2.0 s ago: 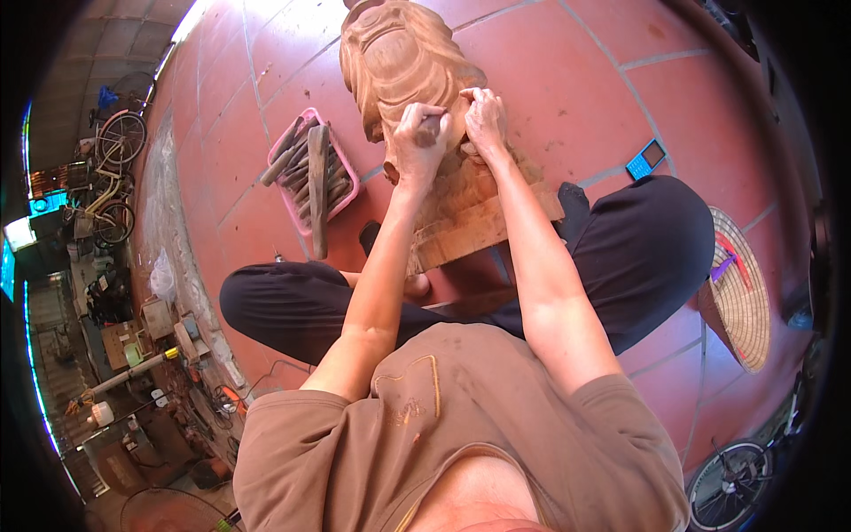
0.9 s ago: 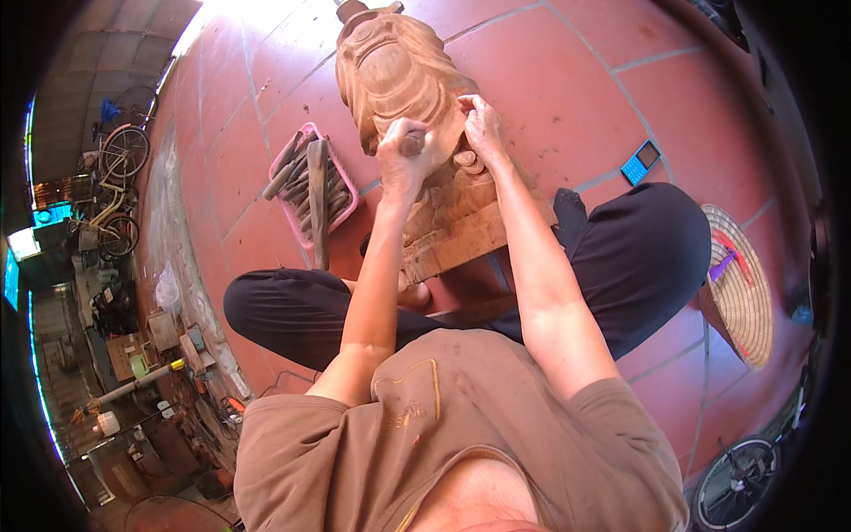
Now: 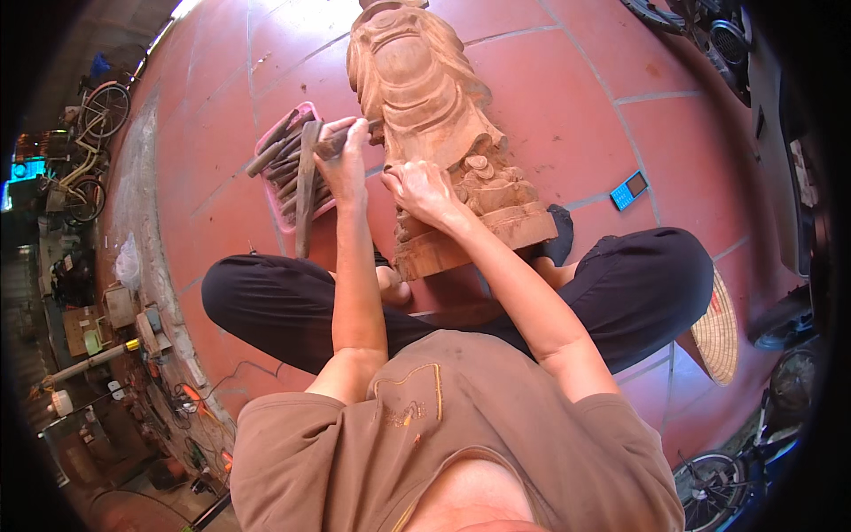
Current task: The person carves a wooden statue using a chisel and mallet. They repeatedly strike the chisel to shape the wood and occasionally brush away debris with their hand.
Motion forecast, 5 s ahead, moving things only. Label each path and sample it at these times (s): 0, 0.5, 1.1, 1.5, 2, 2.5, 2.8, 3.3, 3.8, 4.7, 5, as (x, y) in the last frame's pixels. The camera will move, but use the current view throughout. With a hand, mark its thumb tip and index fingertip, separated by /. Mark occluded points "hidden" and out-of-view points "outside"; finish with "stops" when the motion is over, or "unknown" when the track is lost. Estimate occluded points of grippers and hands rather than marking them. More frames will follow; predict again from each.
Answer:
wood-handled carving chisel: (338, 140) (332, 143) (435, 152) (482, 125) (480, 132) (487, 139) (484, 137) (493, 131) (501, 124) (479, 142) (485, 134)
left hand: (362, 123)/(356, 120) (358, 122)/(353, 120) (460, 145)/(432, 129) (405, 115)/(400, 113) (412, 136)/(404, 136) (412, 138)/(407, 137) unknown
right hand: (386, 183)/(406, 170) (397, 173)/(394, 168) (447, 151)/(436, 126) (457, 129)/(456, 124) (455, 137)/(457, 129) (463, 147)/(464, 139) (462, 144)/(460, 135) (467, 145)/(466, 126) (479, 133)/(475, 117) (457, 137)/(461, 135) (459, 141)/(458, 136)

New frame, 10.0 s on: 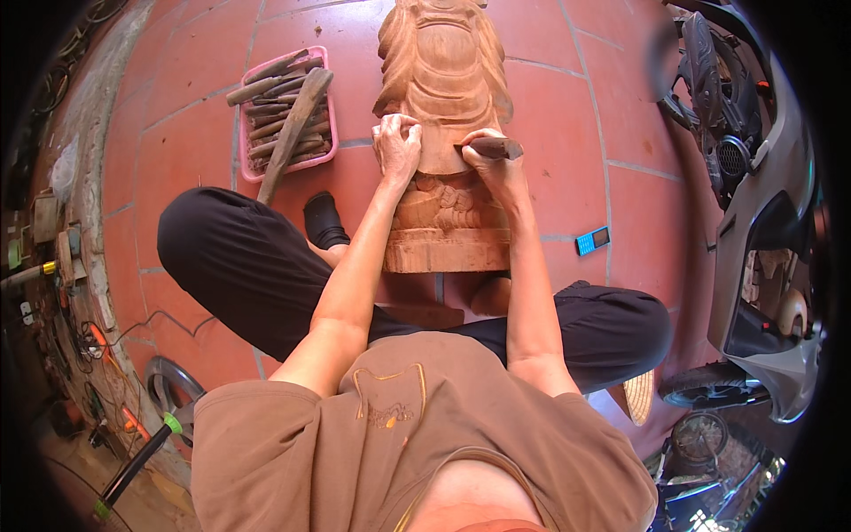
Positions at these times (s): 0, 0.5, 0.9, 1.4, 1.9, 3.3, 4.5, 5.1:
wood-handled carving chisel: (492, 148) (487, 147) (488, 138) (492, 137) (491, 137) (485, 141) (478, 154) (473, 155)
right hand: (467, 150)/(467, 145) (464, 143)/(464, 137) (466, 141)/(467, 135) (469, 140)/(469, 135) (467, 139)/(467, 136) (461, 156)/(464, 151) (455, 166)/(458, 163) (457, 169)/(459, 167)

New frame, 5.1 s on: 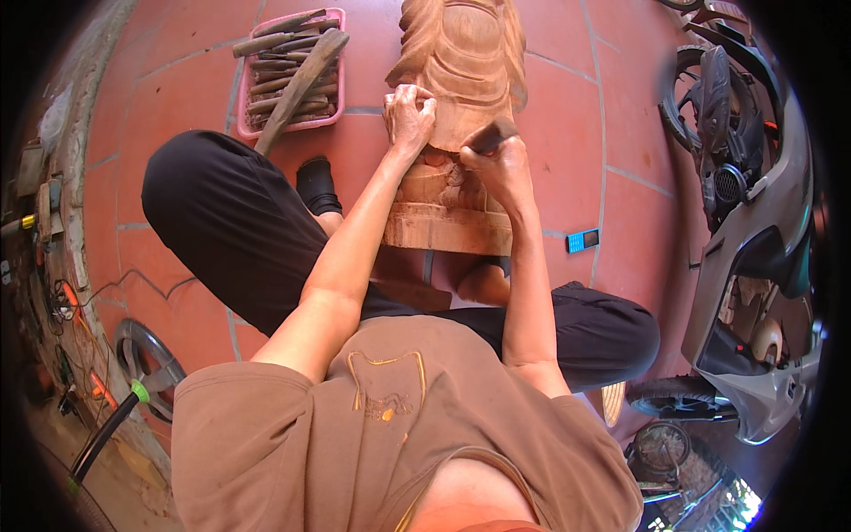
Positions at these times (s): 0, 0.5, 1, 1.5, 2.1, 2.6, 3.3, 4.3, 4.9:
wood-handled carving chisel: (487, 138) (491, 135) (540, 129) (526, 105) (533, 123) stops
right hand: (468, 149)/(470, 148) (464, 145)/(464, 142) (505, 128)/(508, 124) (500, 101)/(503, 100) (505, 112)/(508, 115) stops

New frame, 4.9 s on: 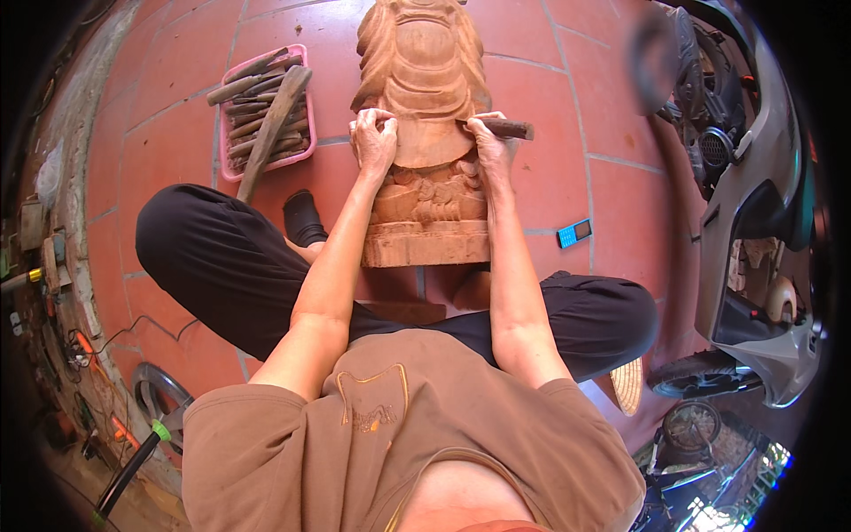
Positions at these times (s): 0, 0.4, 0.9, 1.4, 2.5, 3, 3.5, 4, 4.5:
wood-handled carving chisel: (499, 128) (501, 124) (499, 125) (497, 126) (489, 126) (485, 124) (484, 124) (481, 123) (488, 122)

